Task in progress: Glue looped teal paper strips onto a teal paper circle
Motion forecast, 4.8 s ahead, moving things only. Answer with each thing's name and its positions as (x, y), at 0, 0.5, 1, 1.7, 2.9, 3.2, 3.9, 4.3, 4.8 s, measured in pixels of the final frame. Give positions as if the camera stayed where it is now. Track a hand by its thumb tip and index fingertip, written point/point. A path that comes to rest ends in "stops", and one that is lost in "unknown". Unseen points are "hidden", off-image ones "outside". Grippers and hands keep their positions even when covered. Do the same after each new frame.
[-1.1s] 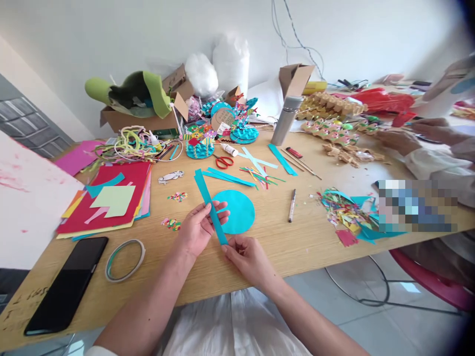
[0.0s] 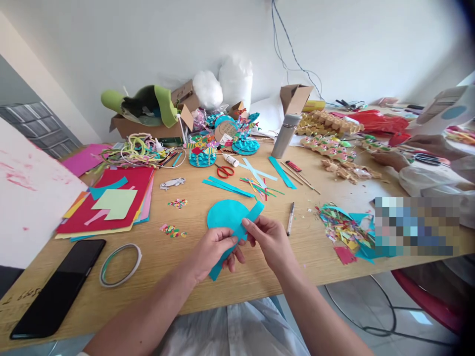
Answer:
teal paper strip: (237, 240) (205, 216) (200, 212) (246, 226) (230, 172) (230, 172) (230, 172) (233, 177) (232, 167)
red-handled scissors: (223, 171) (221, 172) (227, 162) (288, 211) (247, 176) (245, 177) (241, 178) (241, 178) (248, 168)
left hand: (246, 237)/(243, 245) (213, 209)/(216, 214) (210, 209)/(214, 214) (257, 228)/(246, 235) (215, 171)/(213, 171) (219, 183)/(220, 181) (228, 195)/(233, 186) (229, 193)/(233, 188) (241, 175)/(245, 170)
right hand: (242, 220)/(247, 235) (222, 173)/(225, 177) (228, 167)/(228, 169) (276, 213)/(281, 203) (242, 182)/(245, 179) (240, 183)/(243, 180) (236, 184)/(240, 181) (238, 185)/(240, 182) (243, 178)/(248, 172)

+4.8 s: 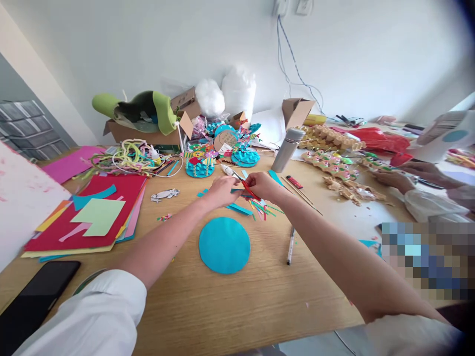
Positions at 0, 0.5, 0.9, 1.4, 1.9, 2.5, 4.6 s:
teal paper strip: (229, 192) (309, 231) (365, 262) (368, 263) (344, 246) (338, 246) (181, 228)
red-handled scissors: (246, 186) (348, 231) (338, 291) (342, 283) (341, 278) (343, 274) (275, 228)
left hand: (239, 192)/(243, 187) (271, 220)/(270, 217) (292, 236)/(289, 230) (302, 244)/(302, 242) (297, 236)/(295, 232) (301, 241)/(300, 238) (199, 223)/(205, 225)
right hand: (241, 196)/(246, 190) (313, 217)/(319, 221) (309, 272)/(314, 282) (313, 263)/(320, 278) (313, 259)/(316, 274) (317, 256)/(324, 273) (276, 224)/(276, 227)

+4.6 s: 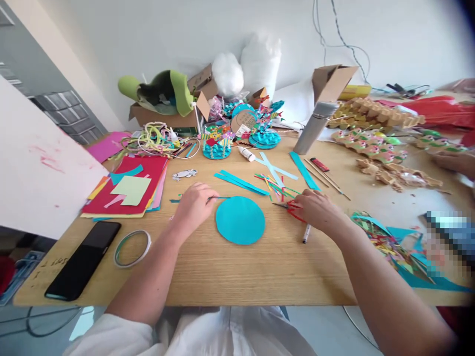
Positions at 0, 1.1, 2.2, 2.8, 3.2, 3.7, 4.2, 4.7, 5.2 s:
teal paper strip: (199, 199) (206, 192) stops
red-handled scissors: (292, 208) (304, 210) stops
white glue bottle: (246, 154) (246, 154) (261, 140) (273, 176) (274, 178) (269, 184) (268, 187) (255, 191) (253, 192)
teal paper circle: (240, 221) (240, 221) (240, 221) (240, 221) (245, 222) (247, 228) (241, 219) (240, 218) (236, 214)
left hand: (215, 198)/(221, 200) (202, 196)/(211, 195) (205, 209)/(216, 192) (215, 219)/(228, 205) (224, 228)/(232, 209) (242, 244)/(237, 209) (241, 248)/(235, 206) (246, 250)/(240, 219) (245, 247)/(241, 219)
right hand: (293, 204)/(294, 208) (256, 160)/(256, 164) (261, 138)/(262, 138) (277, 178)/(281, 173) (285, 172)/(280, 174) (278, 173)/(274, 180) (275, 175)/(273, 179) (263, 183)/(263, 186) (257, 184)/(260, 189)

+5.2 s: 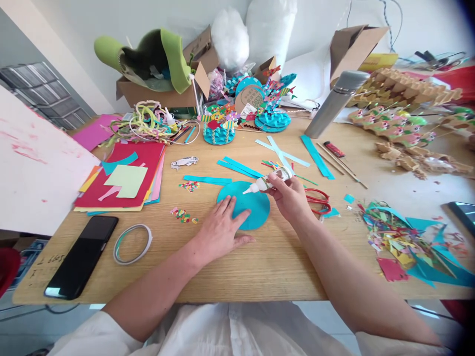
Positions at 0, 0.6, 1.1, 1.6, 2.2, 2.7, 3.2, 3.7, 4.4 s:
left hand: (254, 241)/(248, 211) (224, 196)/(227, 187) (231, 205)/(233, 191) (252, 235)/(252, 212) stops
right hand: (270, 174)/(271, 179) (278, 171)/(279, 174) (278, 168)/(277, 177) (273, 171)/(272, 177) (269, 174)/(270, 179) (261, 178)/(269, 182) (255, 190)/(266, 188) stops

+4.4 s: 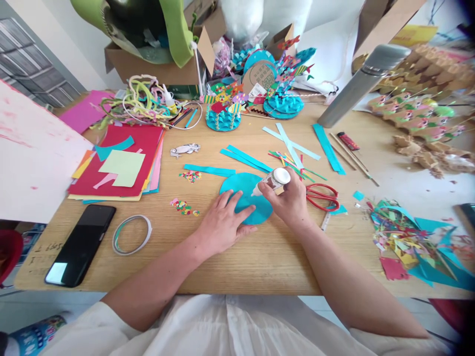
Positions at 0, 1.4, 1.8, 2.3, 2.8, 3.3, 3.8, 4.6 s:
white glue bottle: (273, 181) (279, 179) (281, 177) (269, 168) (268, 173) stops
right hand: (261, 182)/(272, 184) (266, 179)/(277, 179) (268, 175)/(278, 177) (256, 169)/(268, 170) (255, 175)/(266, 174) stops

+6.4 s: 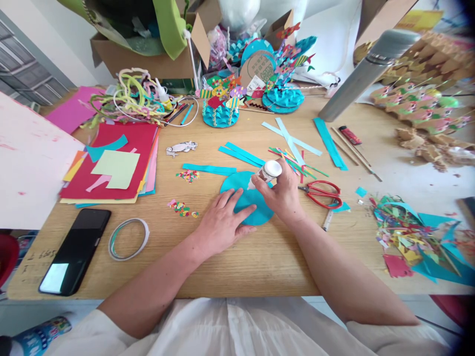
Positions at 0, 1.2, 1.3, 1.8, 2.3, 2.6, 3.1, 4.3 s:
white glue bottle: (267, 173) (267, 173) (268, 172) (267, 173) (267, 172) (266, 172) (276, 169) (267, 188)
right hand: (253, 176)/(266, 175) (253, 176)/(265, 177) (253, 176)/(265, 175) (253, 176)/(265, 175) (253, 176)/(266, 176) (254, 176)/(266, 176) (274, 161)/(280, 166) (253, 191)/(265, 191)

